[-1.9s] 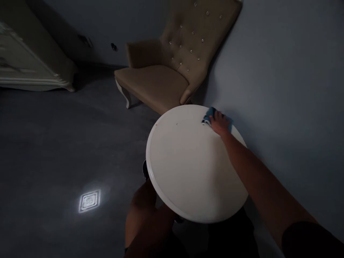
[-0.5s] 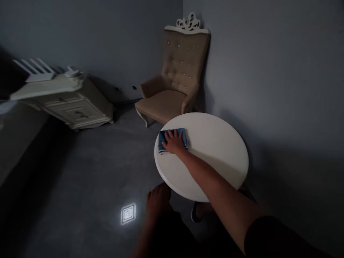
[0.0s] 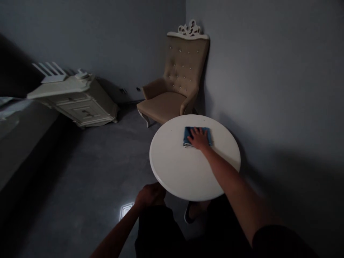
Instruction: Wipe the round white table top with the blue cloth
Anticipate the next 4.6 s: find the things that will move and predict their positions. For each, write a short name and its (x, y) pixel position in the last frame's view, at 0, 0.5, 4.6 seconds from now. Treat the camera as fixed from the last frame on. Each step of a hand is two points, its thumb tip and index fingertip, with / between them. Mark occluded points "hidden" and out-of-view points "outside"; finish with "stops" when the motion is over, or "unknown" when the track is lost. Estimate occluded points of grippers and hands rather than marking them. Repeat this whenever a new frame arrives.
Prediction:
folded blue cloth: (197, 137) (212, 138) (193, 182)
left hand: (162, 190)/(163, 190) (163, 183)/(162, 188) (167, 184)/(164, 184)
right hand: (188, 137)/(192, 130) (202, 135)/(207, 129) (183, 190)/(182, 175)

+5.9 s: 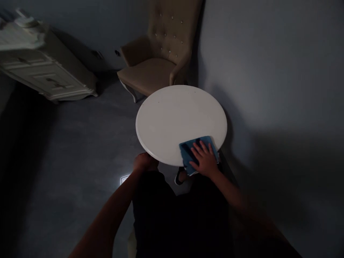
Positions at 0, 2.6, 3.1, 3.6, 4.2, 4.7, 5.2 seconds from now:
folded blue cloth: (199, 154) (202, 94) (203, 143) (201, 122) (199, 93) (205, 124) (204, 146)
right hand: (190, 161)/(189, 148) (195, 93)/(202, 88) (194, 146)/(195, 133) (193, 124)/(196, 115) (193, 92)/(198, 86) (197, 124)/(200, 115) (194, 149)/(197, 136)

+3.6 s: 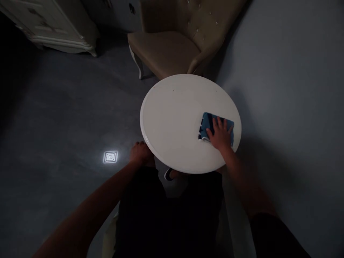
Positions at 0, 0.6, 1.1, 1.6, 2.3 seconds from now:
folded blue cloth: (216, 129) (220, 94) (220, 132) (214, 157) (217, 98)
right hand: (207, 129)/(212, 118) (215, 91)/(222, 86) (211, 130)/(217, 121) (202, 157)/(208, 143) (209, 94)/(216, 87)

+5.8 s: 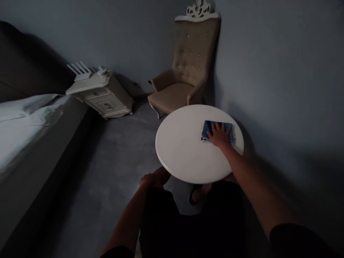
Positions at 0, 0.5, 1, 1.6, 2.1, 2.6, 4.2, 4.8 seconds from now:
folded blue cloth: (217, 133) (215, 172) (204, 120) (203, 118) (203, 172) (200, 122) (197, 115) (199, 122)
right hand: (207, 131)/(213, 124) (204, 175)/(202, 160) (196, 120)/(200, 113) (196, 118)/(200, 112) (195, 175)/(194, 158) (193, 121)/(197, 115) (190, 114)/(194, 109) (191, 122)/(196, 116)

